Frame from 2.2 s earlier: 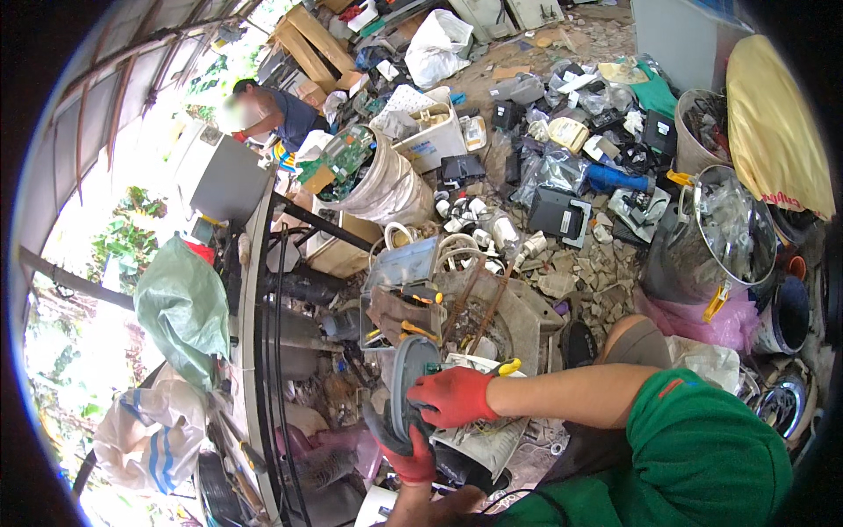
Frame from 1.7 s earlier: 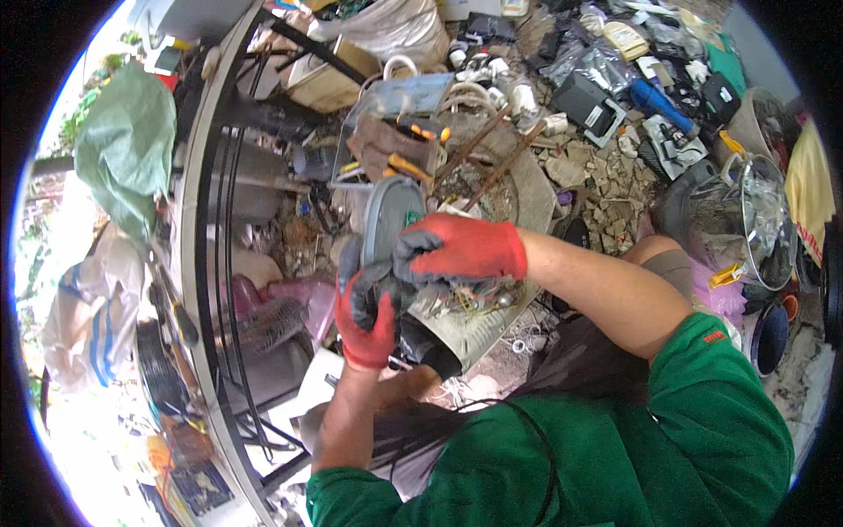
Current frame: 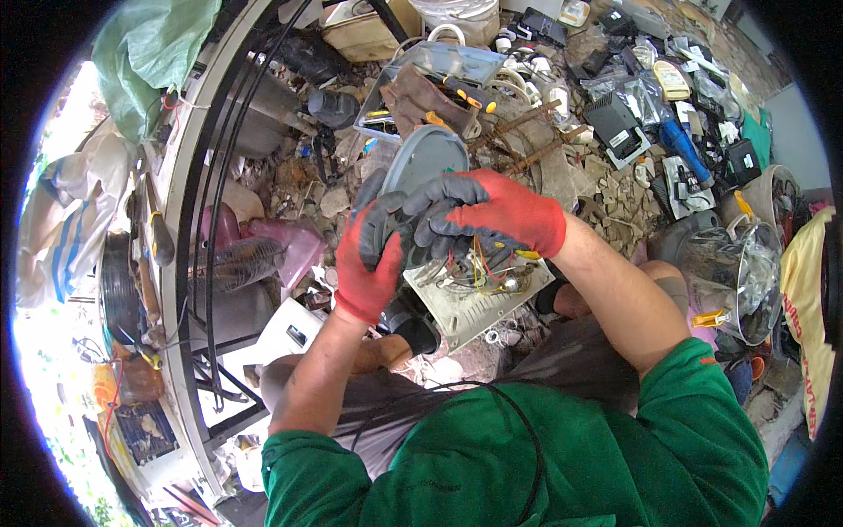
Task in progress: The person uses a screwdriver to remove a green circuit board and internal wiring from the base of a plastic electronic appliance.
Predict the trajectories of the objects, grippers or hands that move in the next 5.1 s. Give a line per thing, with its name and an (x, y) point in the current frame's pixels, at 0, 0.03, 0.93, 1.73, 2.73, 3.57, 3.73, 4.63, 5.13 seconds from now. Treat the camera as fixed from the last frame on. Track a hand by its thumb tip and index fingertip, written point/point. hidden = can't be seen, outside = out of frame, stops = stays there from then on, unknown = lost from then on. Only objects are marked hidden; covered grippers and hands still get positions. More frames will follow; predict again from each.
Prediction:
grey oval plastic base with green circuit board: (424, 178) (425, 179) (424, 188) (395, 207) (390, 230) (382, 224) (381, 225) (387, 224) (390, 222)
yellow and black screwdriver: (511, 250) (511, 250) (511, 250) (445, 228) (476, 240) (481, 235) (484, 234) stops
left hand: (396, 238)/(386, 206) (396, 238)/(385, 206) (416, 251)/(410, 220) (356, 220)/(350, 203) (362, 215)/(368, 202) (351, 218)/(350, 203) (357, 217)/(358, 202) (361, 218)/(367, 202) (371, 217)/(375, 199)
right hand: (447, 223)/(417, 214) (447, 223)/(416, 212) (447, 237)/(409, 199) (473, 252)/(445, 215) (485, 256)/(483, 233) (489, 251)/(485, 227) (490, 250)/(487, 223) (491, 250)/(498, 224) (490, 247)/(498, 227)

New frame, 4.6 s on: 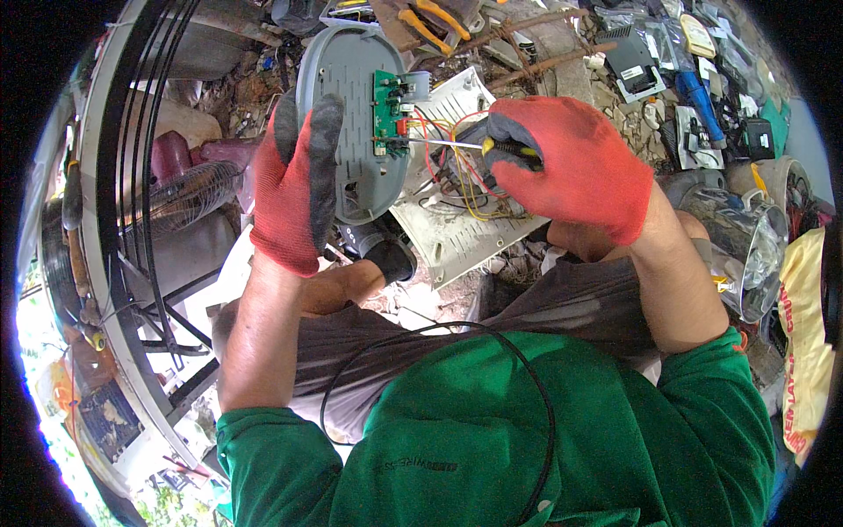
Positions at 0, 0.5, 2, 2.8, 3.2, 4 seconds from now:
yellow and black screwdriver: (486, 146) (485, 145) (454, 129) (504, 106) (486, 85) (480, 111)
left hand: (316, 115)/(326, 95) (330, 112)/(337, 90) (347, 102)/(352, 78) (331, 116)/(331, 87) (323, 125)/(309, 100) (315, 135)/(301, 101)
right hand: (500, 161)/(509, 130) (500, 158)/(508, 133) (483, 138)/(477, 123) (516, 70)/(497, 80) (492, 83)/(465, 78) (508, 126)/(486, 104)

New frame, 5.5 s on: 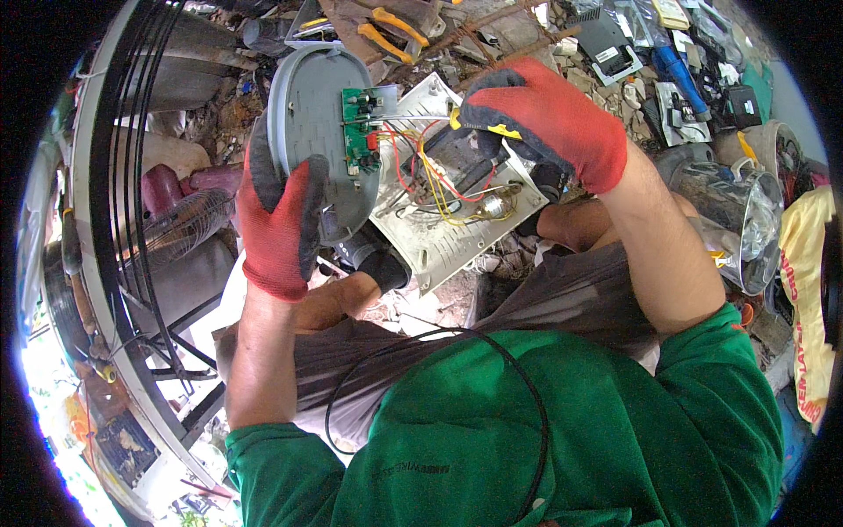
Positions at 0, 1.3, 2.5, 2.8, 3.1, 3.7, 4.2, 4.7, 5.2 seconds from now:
grey oval plastic base with green circuit board: (324, 142) (330, 140) (336, 139) (338, 136) (339, 139) (342, 136) (339, 135) (344, 134) (335, 137)
yellow and black screwdriver: (456, 119) (460, 117) (469, 113) (433, 118) (427, 120) (430, 121) (427, 107) (387, 131) (424, 78)
left hand: (299, 167)/(278, 129) (319, 170)/(283, 121) (331, 166)/(289, 117) (334, 168)/(289, 122) (329, 167)/(288, 125) (338, 167)/(297, 120) (330, 165)/(287, 124) (343, 174)/(305, 121) (324, 171)/(283, 130)
right hand: (471, 107)/(469, 120) (477, 126)/(477, 100) (474, 124)/(456, 87) (454, 125)/(460, 115) (446, 130)/(439, 101) (454, 132)/(439, 98) (435, 124)/(426, 86) (389, 145)/(382, 106) (412, 94)/(415, 47)

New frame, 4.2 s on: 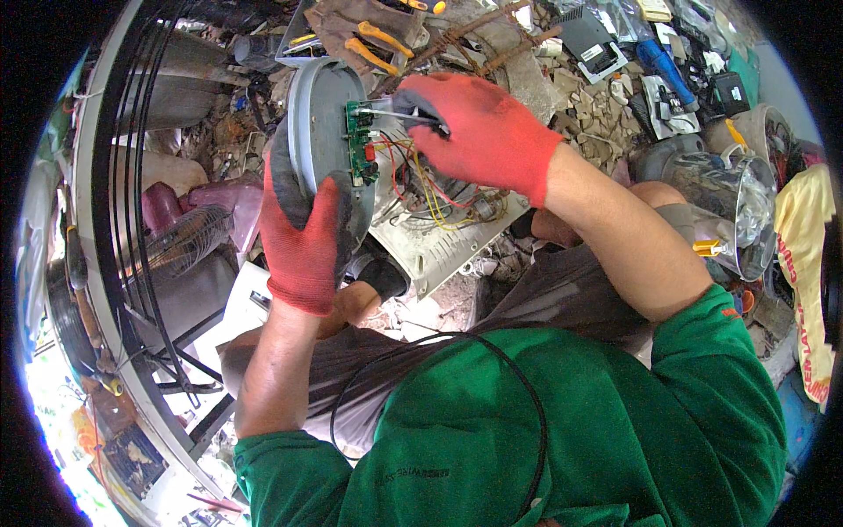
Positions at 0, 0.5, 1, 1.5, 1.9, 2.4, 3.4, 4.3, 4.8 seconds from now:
grey oval plastic base with green circuit board: (331, 149) (334, 149) (327, 151) (321, 153) (318, 155) (311, 159) stops
yellow and black screwdriver: (412, 117) (376, 143) (408, 90) (450, 105) (420, 79) (409, 75) (423, 143) (423, 143) (430, 145)
left hand: (323, 179)/(280, 141) (336, 187)/(297, 137) (318, 185)/(276, 147) (302, 175)/(279, 141) (295, 181)/(278, 146) (280, 183)/(268, 156) (281, 186)/(286, 168) (284, 186)/(283, 165) (283, 191)/(264, 154)
right hand: (421, 133)/(410, 98) (379, 157)/(369, 120) (398, 106)/(398, 60) (441, 77)/(405, 56) (422, 102)/(405, 64) (437, 97)/(411, 62) (450, 150)/(456, 141) (447, 149)/(451, 141) (443, 144)/(461, 141)

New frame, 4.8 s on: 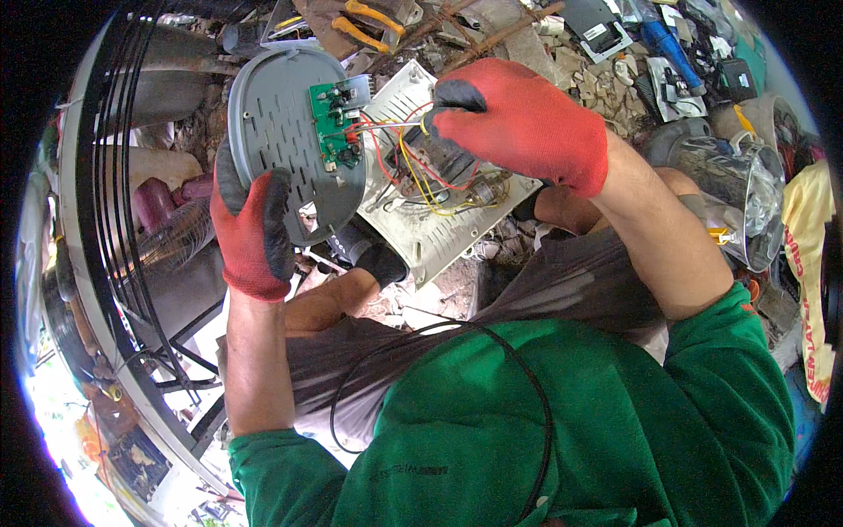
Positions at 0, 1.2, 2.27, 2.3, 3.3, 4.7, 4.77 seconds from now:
grey oval plastic base with green circuit board: (299, 145) (299, 146) (299, 146) (298, 146) (297, 148) (327, 128) (333, 129)
left hand: (270, 179)/(249, 142) (273, 171)/(252, 133) (274, 172)/(256, 139) (274, 173)/(257, 139) (275, 175)/(255, 139) (333, 181)/(286, 138) (339, 184)/(286, 137)
right hand: (440, 123)/(459, 119) (446, 116)/(442, 102) (446, 129)/(454, 115) (446, 131)/(454, 115) (441, 131)/(449, 110) (441, 134)/(435, 107) (441, 132)/(435, 103)

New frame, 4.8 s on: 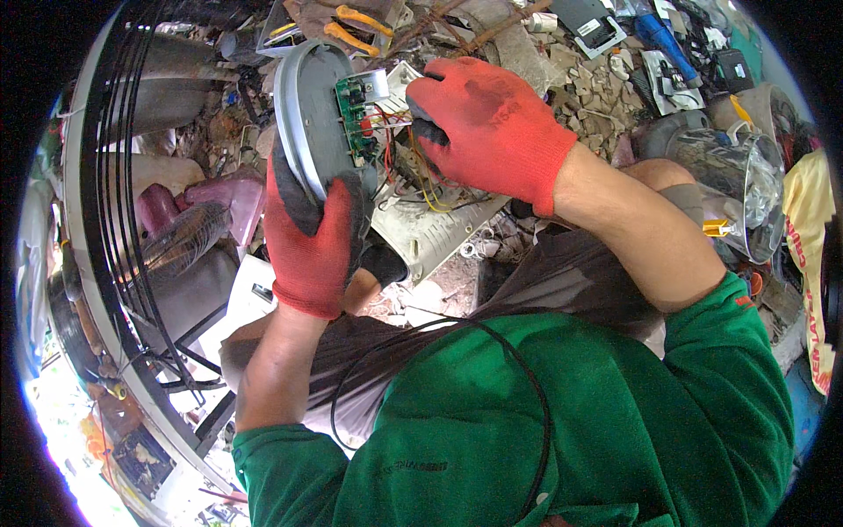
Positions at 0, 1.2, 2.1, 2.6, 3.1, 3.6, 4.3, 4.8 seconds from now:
yellow and black screwdriver: (410, 115) (530, 107) stops
left hand: (333, 185)/(280, 141) (326, 190)/(276, 148) (317, 189)/(265, 143) (329, 187)/(279, 135) (333, 189)/(282, 134) (333, 189)/(280, 137) (301, 162)/(275, 130) (305, 166)/(281, 137)
right hand: (430, 131)/(423, 102) (407, 144)/(391, 113) (372, 148)/(368, 127) (377, 146)/(375, 126) (367, 151)/(371, 124) (373, 149)/(377, 129) (384, 29)/(392, 4) outside

